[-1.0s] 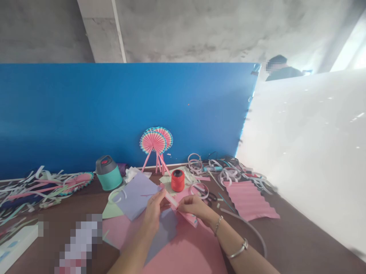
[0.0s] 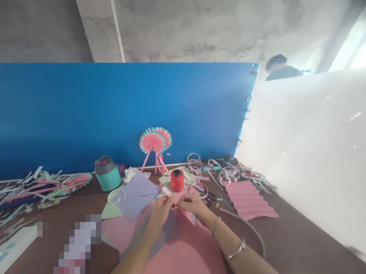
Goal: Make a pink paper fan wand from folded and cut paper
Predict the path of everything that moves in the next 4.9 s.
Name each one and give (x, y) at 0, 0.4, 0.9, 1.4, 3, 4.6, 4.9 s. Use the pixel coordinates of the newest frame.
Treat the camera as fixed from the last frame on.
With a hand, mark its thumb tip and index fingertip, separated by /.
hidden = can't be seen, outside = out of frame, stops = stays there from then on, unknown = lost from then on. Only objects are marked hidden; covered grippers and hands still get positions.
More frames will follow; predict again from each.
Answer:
small white tape backing strip: (170, 193) (172, 189) (171, 190) (170, 191) hidden (145, 190) (145, 190)
right hand: (177, 205)/(179, 209) (178, 200)/(180, 206) (177, 201)/(180, 208) (177, 202)/(182, 209) (179, 206)/(183, 213) (179, 198)/(179, 201) (181, 202)/(175, 198)

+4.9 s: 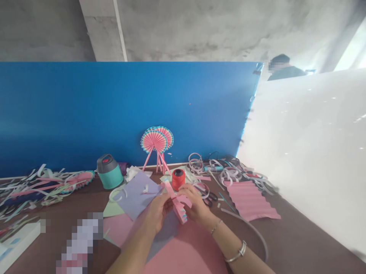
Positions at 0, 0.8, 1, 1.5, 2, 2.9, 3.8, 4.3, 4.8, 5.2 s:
pink pleated paper fan with blue trim: (177, 202) (179, 200) (181, 195) (182, 191) (182, 194) (175, 196) (175, 201) stops
right hand: (183, 201)/(176, 198) (180, 201)/(177, 202) (179, 201)/(176, 202) (179, 199)/(177, 197) (179, 202)/(176, 201) (187, 192)/(180, 195) (187, 197)/(183, 199) (186, 194)/(181, 193) stops

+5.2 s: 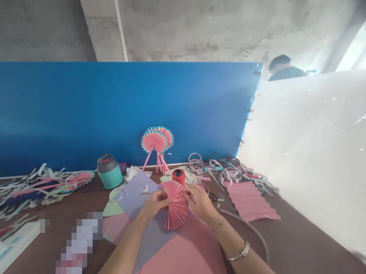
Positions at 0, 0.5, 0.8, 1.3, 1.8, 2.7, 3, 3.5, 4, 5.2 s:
pink pleated paper fan with blue trim: (176, 204) (176, 204) (176, 202) (173, 196) (175, 201) (176, 204) (177, 206) (175, 199) (170, 194) (177, 201)
left hand: (174, 199)/(170, 200) (174, 200)/(170, 200) (173, 197)/(170, 198) (171, 192)/(169, 190) (175, 196)/(175, 195) (177, 197)/(175, 199) (178, 199)/(174, 200) (172, 193)/(175, 197) unknown
right hand: (186, 194)/(183, 195) (186, 193)/(184, 196) (187, 192)/(185, 198) (186, 194)/(185, 199) (185, 198)/(182, 200) (181, 201)/(177, 204) (180, 202)/(176, 205) (191, 193)/(183, 185) (181, 194)/(181, 190) (185, 193)/(188, 196)

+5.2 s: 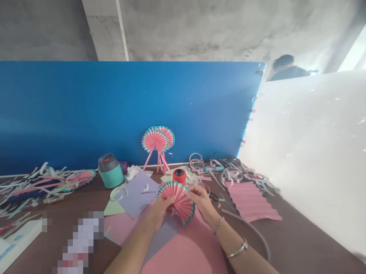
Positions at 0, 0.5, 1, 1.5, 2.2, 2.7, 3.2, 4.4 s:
pink pleated paper fan with blue trim: (178, 201) (179, 204) (180, 207) stops
right hand: (186, 192)/(189, 195) (182, 194)/(183, 198) (180, 197)/(179, 201) (179, 197)/(180, 204) (179, 196)/(182, 203) (180, 196)/(183, 203) (182, 196)/(186, 200) (182, 198)/(182, 194)

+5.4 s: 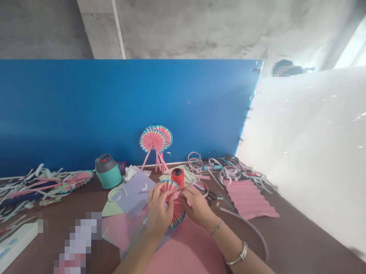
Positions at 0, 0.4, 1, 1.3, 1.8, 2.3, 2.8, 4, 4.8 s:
pink pleated paper fan with blue trim: (175, 204) (175, 203) (176, 202) (176, 200) (176, 199) (174, 195) (174, 196) (171, 197) (174, 201)
left hand: (169, 196)/(173, 193) (169, 195)/(170, 198) (171, 196)/(173, 198) (172, 199)/(174, 199) (172, 198)/(175, 199) (171, 196)/(173, 198) (170, 197)/(172, 199) (166, 196)/(171, 199) (169, 199)/(173, 202)
right hand: (181, 197)/(180, 202) (181, 197)/(179, 203) (182, 195)/(181, 201) (182, 196)/(181, 201) (182, 195)/(180, 200) (181, 196)/(176, 197) (187, 187)/(182, 189) (185, 192)/(185, 197) (180, 199)/(178, 201)

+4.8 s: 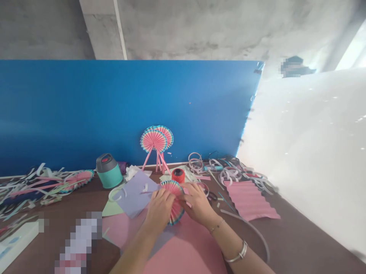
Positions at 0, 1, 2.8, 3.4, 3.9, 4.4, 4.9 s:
pink pleated paper fan with blue trim: (175, 202) (176, 203) (177, 200) (174, 196) (174, 196) (179, 192) (179, 199)
left hand: (169, 199)/(174, 203) (172, 198)/(175, 202) (178, 195)/(179, 203) (172, 191)/(175, 199) (172, 191)/(176, 195) (175, 197)/(176, 192) (164, 185)/(166, 191)
right hand: (181, 199)/(178, 201) (183, 195)/(183, 201) (184, 197)/(180, 199) (188, 192)/(185, 195) (186, 194)/(183, 190) (191, 187)/(189, 188) (189, 190)/(188, 191)

